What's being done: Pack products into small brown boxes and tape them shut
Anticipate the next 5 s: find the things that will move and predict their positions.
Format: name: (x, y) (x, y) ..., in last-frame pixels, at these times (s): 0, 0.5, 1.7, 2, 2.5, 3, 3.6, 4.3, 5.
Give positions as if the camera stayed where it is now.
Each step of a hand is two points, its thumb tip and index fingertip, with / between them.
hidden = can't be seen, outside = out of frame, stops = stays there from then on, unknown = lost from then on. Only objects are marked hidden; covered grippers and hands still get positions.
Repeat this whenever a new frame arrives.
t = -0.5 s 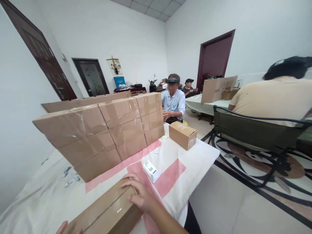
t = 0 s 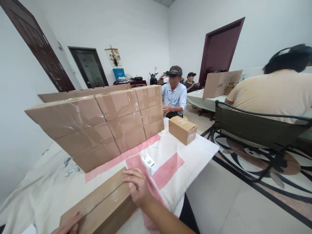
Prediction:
small brown cardboard box: (100, 207) (101, 206) (100, 190) (102, 187) stops
right hand: (128, 184)/(121, 182) (127, 182)/(120, 183) (151, 154)/(152, 163) (151, 156)/(151, 162) (149, 161)/(152, 162) (153, 164)/(156, 162) (152, 161)/(156, 164) (151, 162)/(159, 168) (152, 163)/(159, 169)

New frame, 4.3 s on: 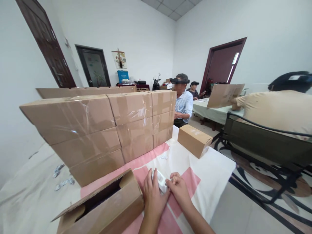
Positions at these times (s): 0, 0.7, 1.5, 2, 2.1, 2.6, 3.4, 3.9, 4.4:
small brown cardboard box: (101, 207) (101, 207) (101, 207) (101, 207) (101, 207) (101, 207) (101, 207) (101, 207) (111, 209)
piece of clear tape: hidden hidden hidden hidden hidden hidden (164, 191) (143, 189) (114, 187)
left hand: (164, 182)/(156, 169) (163, 181)/(155, 168) (163, 181)/(155, 168) (164, 183)/(155, 169) (164, 183)/(155, 169) (166, 185)/(155, 168) (166, 190)/(166, 185) (150, 196)/(153, 193) (116, 181)/(116, 182)
right hand: (165, 178)/(175, 186) (165, 179)/(174, 187) (165, 180)/(174, 187) (165, 180)/(173, 187) (165, 180)/(172, 187) (168, 184)/(173, 189) (170, 191)/(170, 194) (147, 197)/(150, 171) (128, 192)/(121, 180)

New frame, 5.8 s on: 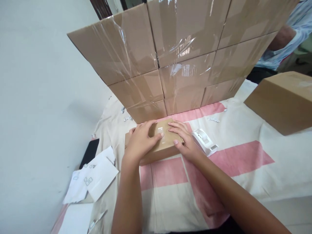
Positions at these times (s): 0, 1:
left hand: (160, 133)/(158, 123) (159, 126)/(158, 124)
right hand: (172, 140)/(167, 132) (171, 145)/(171, 126)

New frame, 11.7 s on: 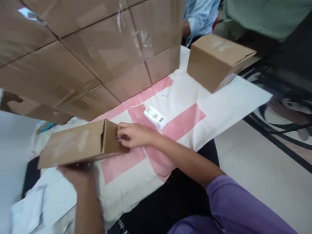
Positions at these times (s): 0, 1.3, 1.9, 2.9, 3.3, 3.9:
small brown cardboard box: (83, 143) (83, 146) (85, 148) (268, 121) (247, 83) (210, 60)
left hand: (63, 160)/(78, 149) (53, 169)/(63, 152) (54, 168)/(62, 153) (57, 167)/(83, 157) unknown
right hand: (122, 142)/(121, 142) (120, 141)/(118, 145) (119, 142)/(118, 145) (270, 161)/outside (253, 103)/(297, 75) (214, 78)/(236, 53)

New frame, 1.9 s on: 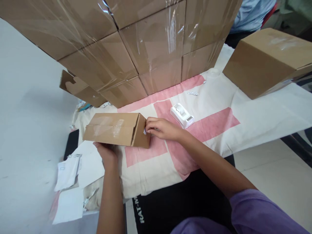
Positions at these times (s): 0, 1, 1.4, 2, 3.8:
small brown cardboard box: (118, 130) hidden outside (268, 57) hidden
open brown box with notched flaps: (80, 90) (80, 90) (80, 90) (80, 90) (71, 95)
flat blue and yellow packet: (85, 107) (85, 107) (85, 107) (85, 107) (60, 110)
left hand: (93, 141)/(98, 130) (94, 141)/(112, 138) unknown

